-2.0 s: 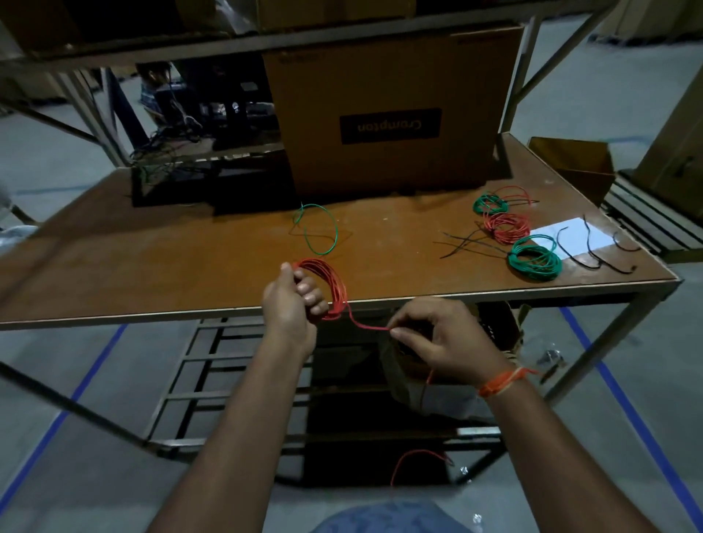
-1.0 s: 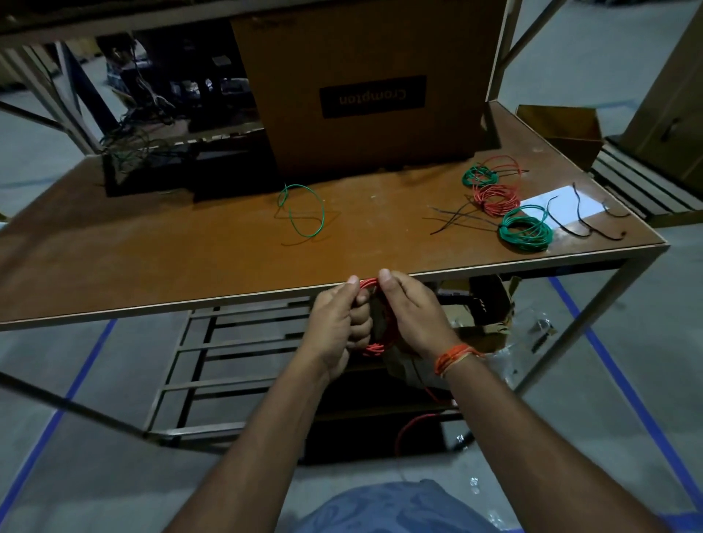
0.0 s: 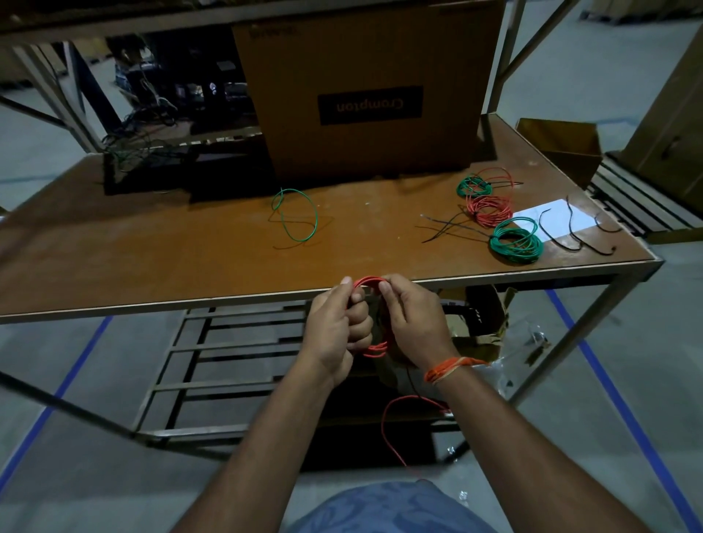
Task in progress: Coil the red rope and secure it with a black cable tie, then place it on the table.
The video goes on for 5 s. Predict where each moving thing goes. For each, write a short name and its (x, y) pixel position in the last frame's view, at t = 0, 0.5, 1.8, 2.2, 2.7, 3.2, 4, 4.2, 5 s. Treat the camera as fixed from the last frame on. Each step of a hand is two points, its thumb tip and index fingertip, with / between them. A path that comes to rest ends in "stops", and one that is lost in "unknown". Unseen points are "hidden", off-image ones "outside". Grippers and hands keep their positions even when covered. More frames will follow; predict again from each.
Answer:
red rope: (371, 316) (302, 286) (246, 272) (264, 301) (273, 315) (339, 257) (401, 222) (393, 218) (375, 209)
left hand: (346, 277)/(358, 299) (261, 270)/(277, 279) (210, 250)/(226, 262) (260, 268)/(271, 295) (257, 272)/(250, 300) (324, 231)/(320, 246) (390, 198)/(383, 206) (384, 193)/(377, 201) (367, 185)/(358, 196)
right hand: (382, 282)/(375, 290) (371, 334)/(369, 339) (287, 330)/(287, 324) (263, 285)/(271, 282) (289, 277)/(287, 281) (365, 256)/(363, 249) (424, 205)/(422, 199) (415, 203)/(414, 197) (393, 190)/(391, 188)

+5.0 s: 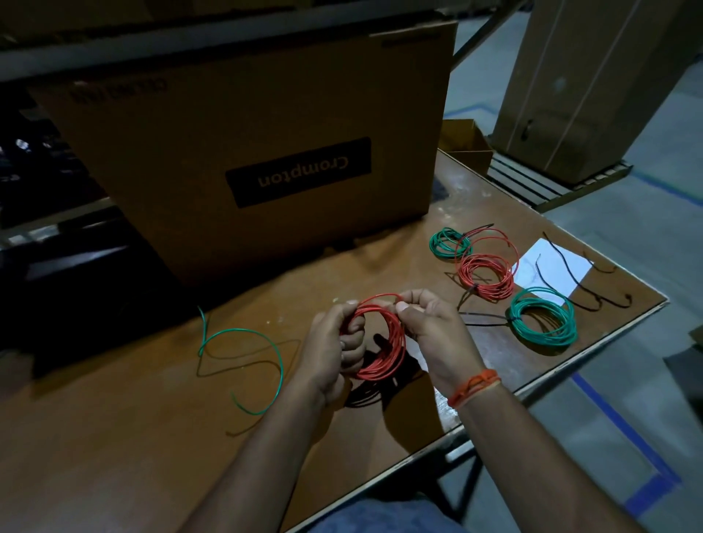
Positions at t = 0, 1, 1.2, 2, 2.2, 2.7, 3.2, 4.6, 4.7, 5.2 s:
red rope: (379, 342) (385, 338) (389, 346) (397, 344) (391, 339) (433, 330) (478, 331) (410, 341) (408, 342) (408, 352)
black cable tie: (558, 293) (558, 293) (558, 293) (558, 293) (558, 293) (558, 293) (547, 287) (449, 305) (446, 306) (416, 284)
left hand: (352, 302)/(351, 333) (357, 300)/(354, 326) (364, 305)/(370, 328) (372, 311)/(382, 325) (357, 306)/(364, 314) (403, 291)/(406, 298) (447, 288)/(454, 299) (383, 306)/(393, 311) (383, 307)/(392, 311) (379, 298)/(392, 318)
right hand: (395, 305)/(391, 303) (397, 308)/(384, 299) (404, 316)/(387, 316) (424, 300)/(414, 326) (466, 293)/(456, 302) (532, 276)/(524, 286) (573, 304)/(570, 302) (408, 316)/(406, 312) (406, 318)/(404, 314) (412, 301)/(402, 310)

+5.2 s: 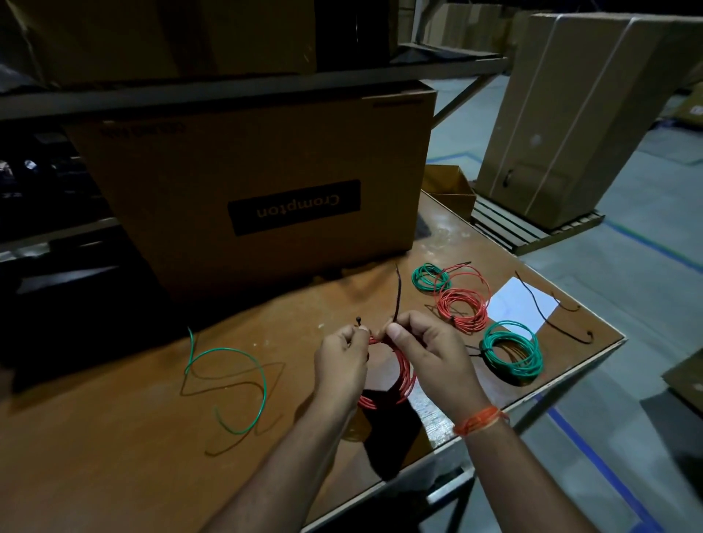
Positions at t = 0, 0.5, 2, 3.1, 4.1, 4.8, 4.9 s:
red rope: (386, 376) (390, 385) (401, 392) (398, 392) (369, 394) (380, 301) (389, 298)
black cable tie: (395, 313) (383, 350) (389, 360) (385, 346) (366, 334) (337, 287) (331, 291)
left hand: (362, 324)/(373, 344) (370, 325)/(381, 344) (381, 330)/(397, 352) (384, 335)/(392, 360) (361, 354)/(360, 371) (350, 282)/(369, 296) (362, 284)/(384, 295)
right hand: (390, 327)/(381, 335) (389, 329)/(387, 352) (394, 334)/(391, 355) (389, 336)/(392, 356) (373, 270)/(374, 271) (393, 305)/(396, 290) (406, 309)/(405, 285)

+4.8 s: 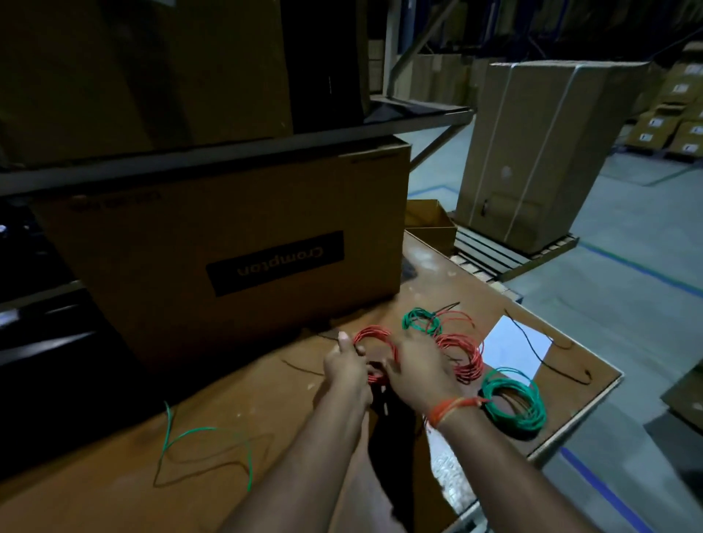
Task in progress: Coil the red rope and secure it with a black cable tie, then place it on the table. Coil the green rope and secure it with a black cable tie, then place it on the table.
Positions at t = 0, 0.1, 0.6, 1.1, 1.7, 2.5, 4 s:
red rope: (373, 352) (382, 347) (385, 348) (389, 355) stops
black cable tie: (327, 337) (321, 342) (322, 355) (324, 349) stops
green rope: (209, 437) (209, 437) (209, 437) (204, 426) (246, 440) (273, 473) outside
left hand: (341, 335)/(361, 349) (354, 335)/(376, 346) (355, 352)/(353, 377) (148, 425)/(159, 405) outside/(111, 531) outside outside
right hand: (387, 359)/(389, 341) (401, 362)/(398, 334) (407, 373)/(392, 351) (225, 449)/(213, 412) (348, 428)/(333, 427) (309, 515)/(296, 531) (79, 434)/(72, 439)

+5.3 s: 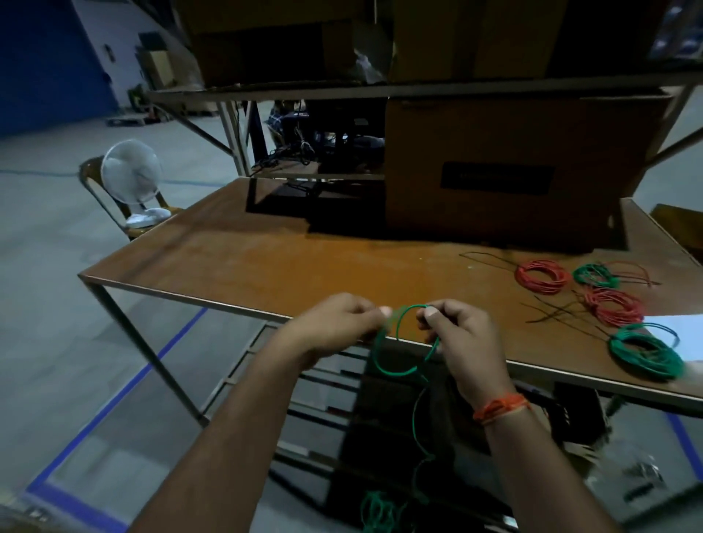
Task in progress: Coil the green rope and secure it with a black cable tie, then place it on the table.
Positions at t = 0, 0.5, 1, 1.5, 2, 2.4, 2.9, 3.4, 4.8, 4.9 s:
green rope: (403, 357) (390, 362) (374, 331) (392, 340) (368, 317) (345, 330) (331, 288) (352, 302) (373, 308) (360, 271)
left hand: (391, 309)/(380, 337) (351, 312)/(367, 314) (333, 302)/(347, 303) (359, 321)/(370, 319) (332, 276)/(343, 299) (339, 270)/(352, 293) (299, 250)/(299, 252) (325, 270)/(316, 286) (337, 272)/(332, 289) (320, 249)/(318, 259)
right hand: (427, 310)/(418, 320) (423, 326)/(424, 336) (385, 352)/(375, 362) (399, 317)/(392, 345) (380, 370)/(379, 369) (353, 335)/(350, 337) (368, 378)/(367, 377) (374, 309)/(380, 318) (396, 335)/(393, 338) (401, 382)/(381, 382)

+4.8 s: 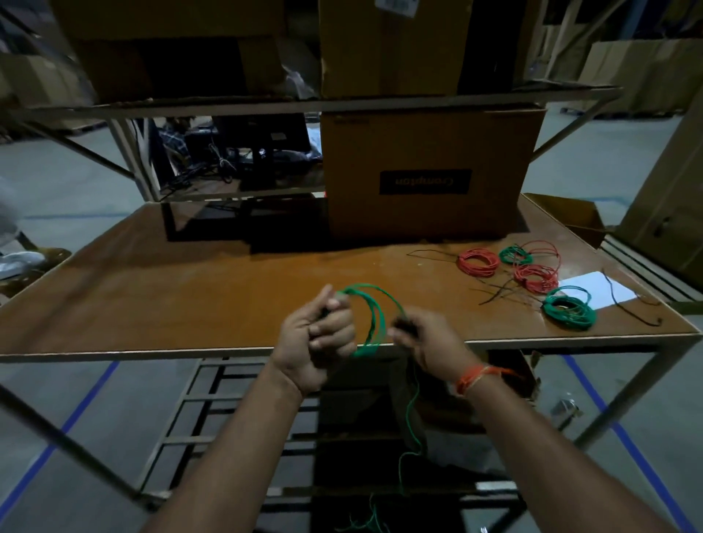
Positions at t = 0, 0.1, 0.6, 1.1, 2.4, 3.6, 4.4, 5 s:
green rope: (370, 315) (348, 282) (388, 320) (390, 310) (363, 298) (356, 331) (325, 332) (343, 339)
left hand: (334, 287)/(337, 304) (309, 266)/(315, 277) (366, 301)/(379, 320) (383, 291)/(388, 307) (332, 276)/(337, 287) (359, 315)/(350, 333) (304, 308)/(303, 321) (331, 312)/(327, 328)
right hand: (390, 338)/(389, 341) (401, 381)/(383, 387) (450, 249)/(442, 262) (418, 343)/(423, 347) (408, 369)/(410, 369) (378, 347)/(380, 350) (433, 336)/(423, 351) (428, 319)/(417, 328)

